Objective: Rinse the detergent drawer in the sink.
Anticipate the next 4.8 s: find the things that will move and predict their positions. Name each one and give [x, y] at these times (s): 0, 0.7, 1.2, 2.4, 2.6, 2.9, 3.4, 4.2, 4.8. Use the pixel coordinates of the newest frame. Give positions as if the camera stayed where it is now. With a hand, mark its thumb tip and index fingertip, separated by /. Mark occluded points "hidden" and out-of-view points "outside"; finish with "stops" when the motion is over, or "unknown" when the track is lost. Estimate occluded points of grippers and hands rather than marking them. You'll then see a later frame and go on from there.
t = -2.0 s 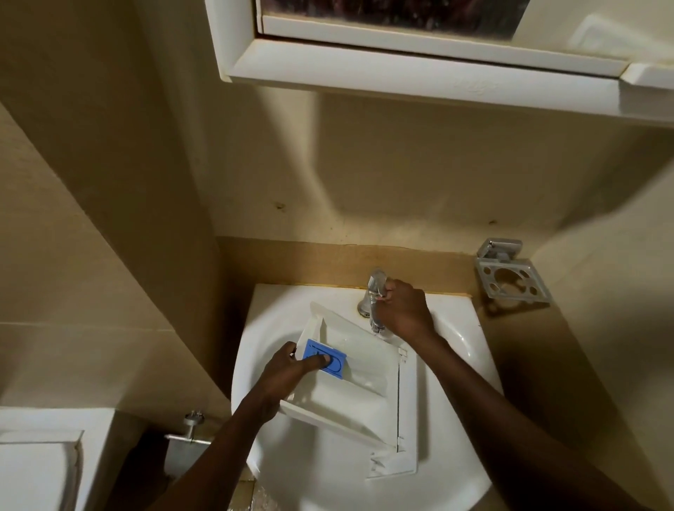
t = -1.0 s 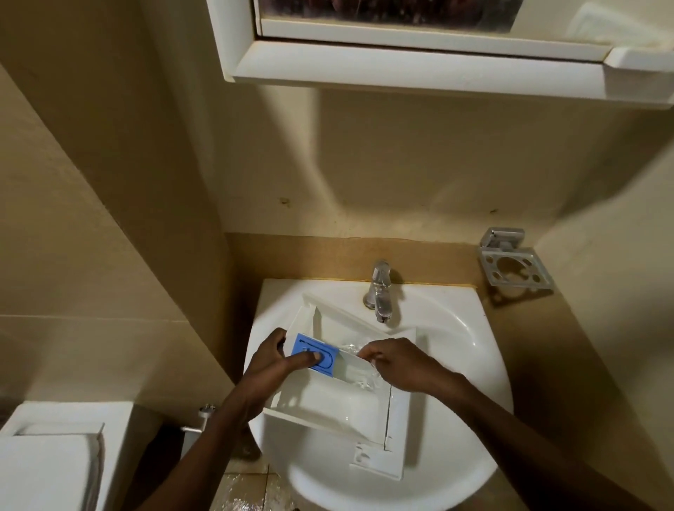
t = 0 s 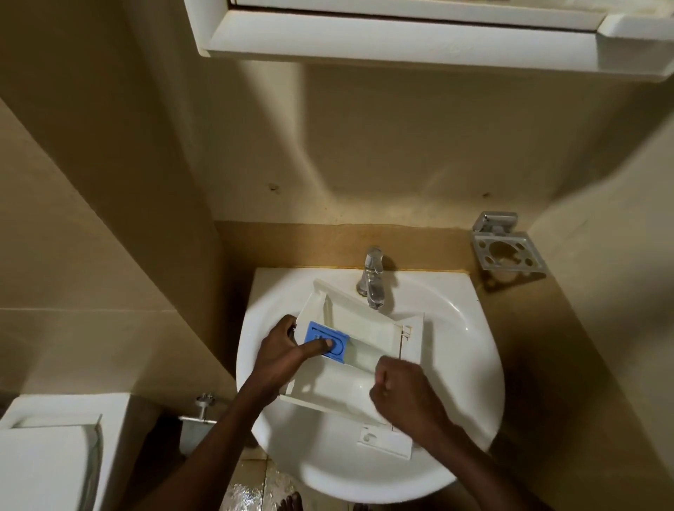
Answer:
white detergent drawer with blue insert: [355, 366] [369, 362] [372, 368] [408, 358] [424, 358] [427, 355] [432, 340] [418, 345] [401, 365]
left hand: [331, 340]/[314, 331] [344, 343]/[328, 331] [355, 350]/[335, 325] [368, 352]/[360, 343] [377, 358]/[363, 350] [382, 365]/[359, 346] [374, 370]/[351, 341] [340, 334]/[333, 312] [305, 365]/[296, 348]
right hand: [384, 385]/[383, 386] [420, 369]/[389, 359] [405, 396]/[385, 389] [454, 349]/[439, 338] [455, 339]/[459, 303] [441, 342]/[453, 288] [423, 346]/[442, 276] [408, 353]/[430, 282] [386, 375]/[404, 295]

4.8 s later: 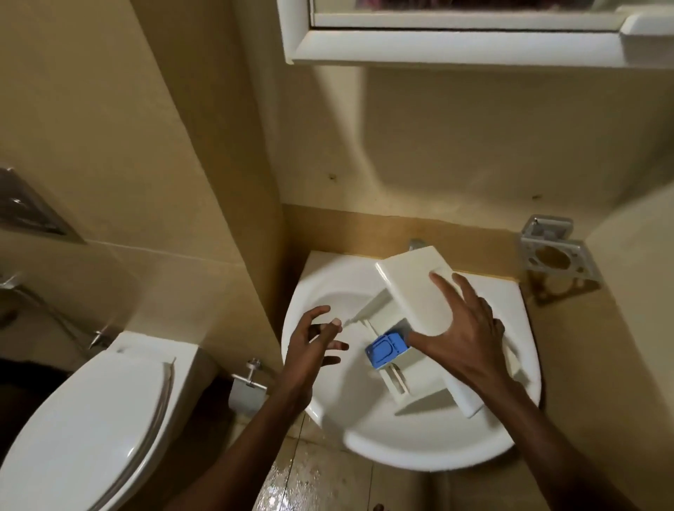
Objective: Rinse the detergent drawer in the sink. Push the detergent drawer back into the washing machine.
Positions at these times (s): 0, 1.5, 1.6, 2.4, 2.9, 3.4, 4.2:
white detergent drawer with blue insert: [421, 332] outside outside outside hidden hidden hidden
left hand: [338, 321]/[333, 308] outside outside unknown
right hand: [405, 335]/[434, 274] outside outside outside outside unknown

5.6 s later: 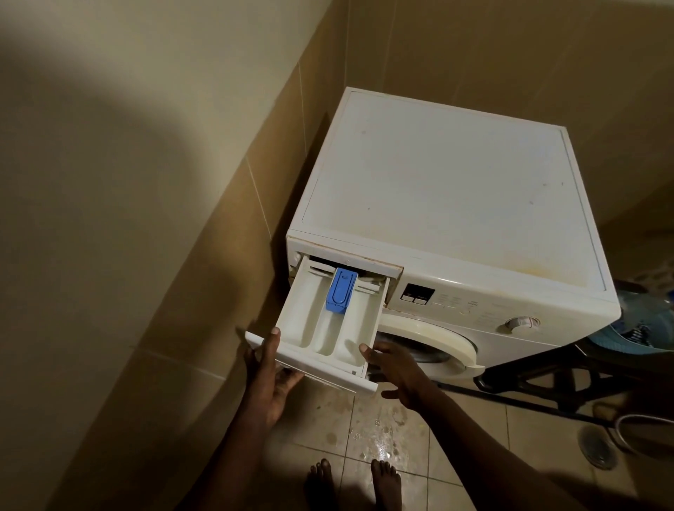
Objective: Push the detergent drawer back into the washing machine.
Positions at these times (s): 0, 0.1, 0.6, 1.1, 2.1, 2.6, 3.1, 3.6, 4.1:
white detergent drawer with blue insert: [326, 327] [325, 325] [331, 324] [331, 327] [334, 290] [336, 278] [337, 268] [340, 274] [341, 274]
left hand: [280, 336]/[271, 333] [280, 336]/[272, 334] [290, 342]/[275, 341] [290, 344]/[281, 340] [320, 278]/[305, 289] [335, 260]/[316, 272] [336, 252]/[317, 263] [336, 253]/[334, 268] [345, 249]/[332, 260]
right hand: [361, 345]/[362, 347] [359, 345]/[360, 347] [365, 341]/[366, 345] [367, 343]/[368, 345] [368, 308]/[401, 243] [374, 286]/[399, 248] [379, 279]/[401, 247] [406, 243]/[415, 238] [403, 245]/[416, 240]

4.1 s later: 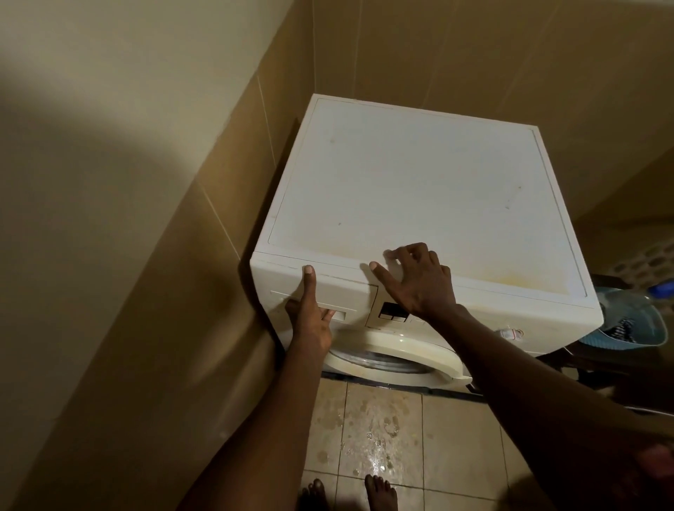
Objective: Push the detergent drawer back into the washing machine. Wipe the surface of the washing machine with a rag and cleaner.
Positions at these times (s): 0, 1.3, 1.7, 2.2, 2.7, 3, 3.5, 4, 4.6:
white detergent drawer with blue insert: [314, 295] [305, 336] [310, 321] [314, 299] stops
left hand: [315, 271]/[305, 280] [302, 365]/[290, 360] [308, 332]/[296, 331] [318, 288]/[306, 293] [318, 279]/[316, 288] [305, 283]/[304, 302] [466, 262]/[463, 269] outside outside/[655, 278]
right hand: [376, 263]/[391, 254] [382, 274]/[388, 262] [388, 272]/[389, 263] [394, 262]/[393, 257] [394, 271]/[390, 257] [418, 291]/[414, 276] [584, 317]/[578, 301] outside outside

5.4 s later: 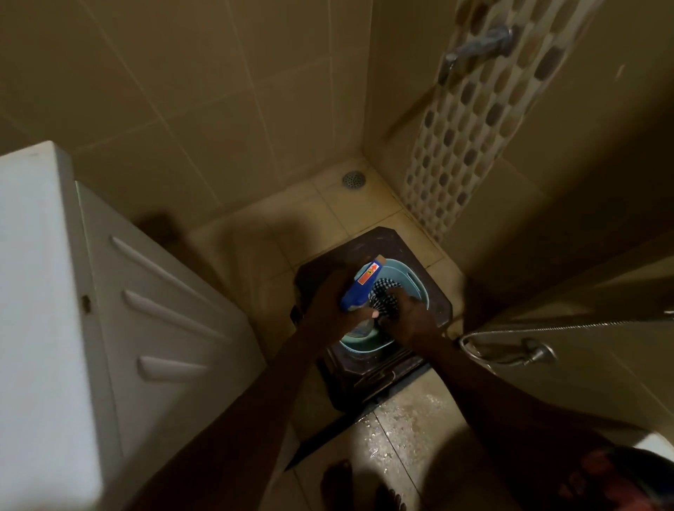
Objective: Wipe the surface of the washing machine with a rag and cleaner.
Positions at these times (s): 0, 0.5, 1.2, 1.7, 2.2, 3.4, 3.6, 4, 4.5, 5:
spray bottle with blue nozzle: [358, 311] [354, 299] [351, 296] [285, 510] outside outside outside outside outside outside
black and white checkered rag: [386, 297] [389, 294] [468, 265] [384, 359] outside hidden outside outside outside outside
left hand: [371, 313]/[361, 274] [365, 282]/[361, 261] [372, 227]/[368, 191] [310, 438]/[302, 421] outside unknown
right hand: [383, 321]/[389, 289] [376, 318]/[381, 305] [586, 187]/[454, 206] [396, 376]/[336, 352] unknown

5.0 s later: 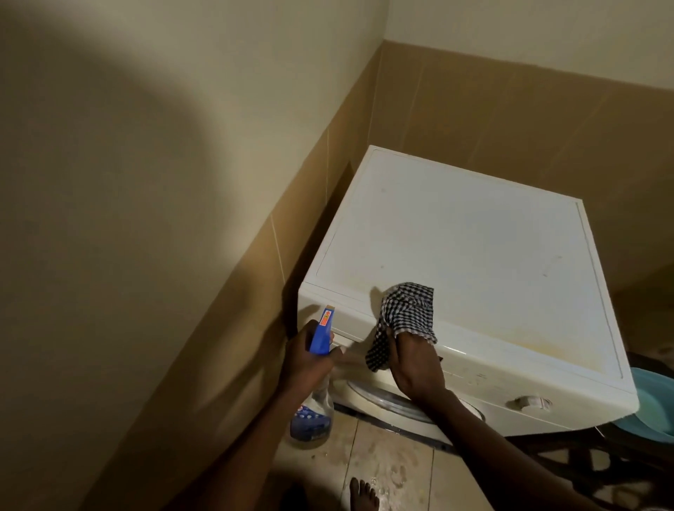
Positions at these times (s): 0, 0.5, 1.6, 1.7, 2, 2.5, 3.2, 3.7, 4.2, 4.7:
spray bottle with blue nozzle: [314, 395] [301, 392] [293, 389] [294, 389] [292, 391] [284, 391] [276, 402] [290, 397] [343, 413] [412, 439]
black and white checkered rag: [403, 319] [401, 316] [352, 304] [367, 310] [362, 308] [354, 306] [319, 295] [383, 321] [440, 310] [613, 333]
left hand: [340, 349]/[329, 334] [326, 344]/[316, 331] [320, 342]/[310, 333] [317, 343]/[308, 330] [316, 344]/[308, 332] [310, 342]/[300, 333] [297, 354]/[294, 344] [313, 353]/[310, 338] [377, 373]/[373, 360] [454, 396]/[445, 382]
right hand: [393, 334]/[393, 341] [393, 318]/[445, 302] [355, 333]/[347, 292] [376, 342]/[364, 299] [367, 339]/[358, 293] [347, 334]/[348, 297] [309, 322]/[311, 283] [381, 351]/[376, 307] [443, 307]/[446, 290] [622, 327]/[628, 319]

